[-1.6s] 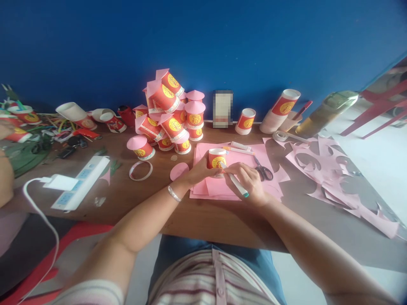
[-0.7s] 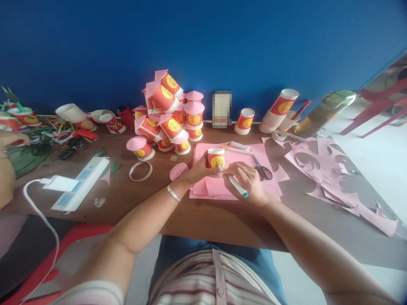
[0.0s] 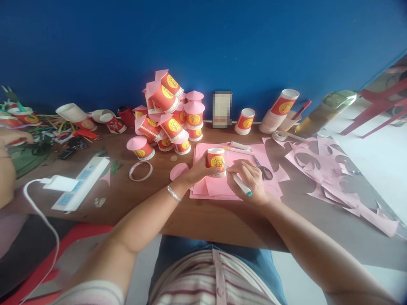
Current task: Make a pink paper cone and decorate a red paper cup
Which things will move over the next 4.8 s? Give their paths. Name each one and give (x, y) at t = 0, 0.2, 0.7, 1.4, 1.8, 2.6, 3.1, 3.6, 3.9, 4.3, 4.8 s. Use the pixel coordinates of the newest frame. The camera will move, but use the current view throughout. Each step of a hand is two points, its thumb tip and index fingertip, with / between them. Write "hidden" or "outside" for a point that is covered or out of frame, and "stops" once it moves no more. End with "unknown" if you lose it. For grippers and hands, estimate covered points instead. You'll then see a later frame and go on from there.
red paper cup with yellow emblem: (216, 161) (216, 161) (216, 161) (216, 161) (216, 160) (212, 157) (211, 157) (212, 156) (212, 157) (212, 156) (217, 151)
white marker with green end: (242, 185) (241, 183) (241, 185) (242, 186) (239, 178) (239, 171) (238, 172) (242, 167) (238, 169) (235, 175) (240, 171)
left hand: (224, 169)/(223, 155) (224, 169)/(223, 154) (224, 169)/(221, 155) (223, 170)/(221, 156) (224, 169)/(223, 154) (214, 160)/(215, 152) (211, 160)/(216, 150) (211, 159)/(215, 151) (215, 158)/(215, 151) (208, 150)/(212, 147) (217, 163)/(224, 151)
right hand: (232, 172)/(228, 177) (232, 173)/(226, 175) (231, 173)/(226, 177) (232, 173)/(227, 179) (234, 168)/(226, 165) (234, 163)/(231, 162) (231, 163)/(228, 161) (233, 161)/(229, 161) (229, 164)/(228, 161) (228, 168)/(224, 169) (232, 165)/(230, 166)

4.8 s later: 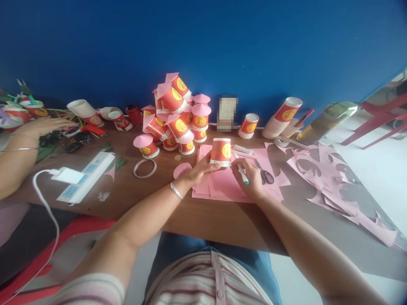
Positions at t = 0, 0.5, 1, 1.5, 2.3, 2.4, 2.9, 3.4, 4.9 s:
red paper cup with yellow emblem: (221, 152) (220, 152) (220, 152) (228, 169) (232, 167) stops
white marker with green end: (242, 173) (240, 173) (240, 168) (251, 163) (244, 153) (244, 154) (241, 151) (242, 153) (240, 154)
left hand: (222, 164)/(228, 152) (229, 167)/(225, 149) (228, 167)/(221, 149) (231, 183)/(229, 155) (224, 155)/(230, 155) (226, 156)/(231, 156) (224, 153)/(228, 154) (223, 156)/(226, 157) (227, 152)/(226, 152)
right hand: (235, 167)/(233, 167) (233, 166)/(231, 166) (232, 167)/(232, 158) (243, 156)/(240, 157) (247, 154)/(240, 151) (246, 154)/(241, 152) (245, 152)/(241, 152) (243, 152)/(240, 153) (239, 155)/(237, 155)

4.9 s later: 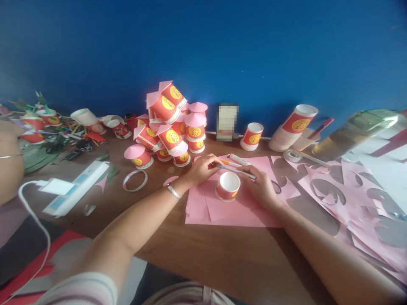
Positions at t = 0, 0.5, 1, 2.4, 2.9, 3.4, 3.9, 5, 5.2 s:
red paper cup with yellow emblem: (228, 186) (228, 186) (228, 186) (228, 186) (228, 186) (229, 187) (211, 172) (214, 175) (215, 174)
white marker with green end: (238, 171) (234, 173) (233, 172) (245, 181) stops
left hand: (224, 168)/(223, 167) (225, 169)/(227, 166) (228, 170)/(230, 169) (214, 165)/(219, 161) (216, 165)/(220, 162) (230, 203)/(230, 177) (216, 181)/(211, 163) (216, 185)/(214, 166) (215, 185)/(214, 166)
right hand: (238, 172)/(236, 171) (241, 173)/(239, 172) (238, 176)/(233, 175) (247, 172)/(247, 163) (246, 171)/(243, 165) (249, 175)/(244, 171) (240, 168)/(236, 167) (250, 164)/(249, 164) (249, 167)/(247, 166)

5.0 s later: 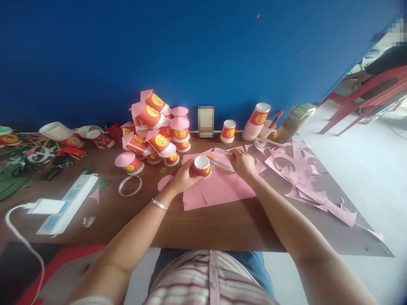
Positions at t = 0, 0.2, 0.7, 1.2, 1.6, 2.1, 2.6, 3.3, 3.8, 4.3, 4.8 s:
red paper cup with yellow emblem: (202, 167) (203, 166) (204, 167) (205, 175) stops
white glue tube: (223, 152) (223, 152) (222, 152) (224, 147) (216, 157) (229, 144) (221, 153) (207, 168) stops
left hand: (205, 176)/(201, 161) (204, 176)/(202, 161) (205, 176)/(202, 160) (191, 160)/(192, 154) (210, 159)/(210, 153) (193, 167)/(195, 167) (194, 164)/(195, 156) (214, 171)/(211, 161) stops
right hand: (230, 154)/(229, 154) (230, 157)/(228, 157) (225, 158)/(223, 158) (226, 151)/(224, 151) (222, 160)/(218, 157) (238, 140)/(237, 145) (232, 150)/(229, 152) (229, 157)/(227, 177) (227, 157)/(228, 181) (225, 160)/(221, 178) (222, 163)/(220, 173)

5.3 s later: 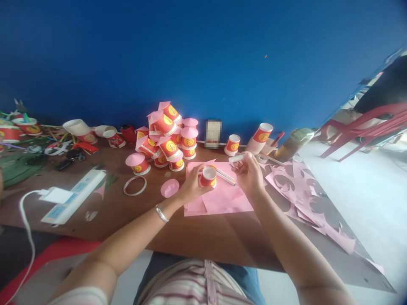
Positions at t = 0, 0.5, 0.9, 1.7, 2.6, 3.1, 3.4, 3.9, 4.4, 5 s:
white glue tube: (237, 158) (232, 163) (229, 165) (229, 166) (229, 165) (230, 164) (229, 163) (228, 164) (229, 164) (231, 163)
left hand: (213, 188)/(207, 166) (216, 180)/(213, 168) (217, 182)/(213, 168) (216, 183)/(214, 169) (217, 181)/(214, 168) stops
right hand: (247, 152)/(245, 157) (225, 162)/(225, 163) (219, 166)/(222, 168) (220, 166)/(222, 168) (218, 167)/(223, 168) (219, 167)/(225, 168) (219, 165)/(224, 166) (217, 165)/(223, 169) (218, 166)/(223, 169) (221, 163)/(226, 167)

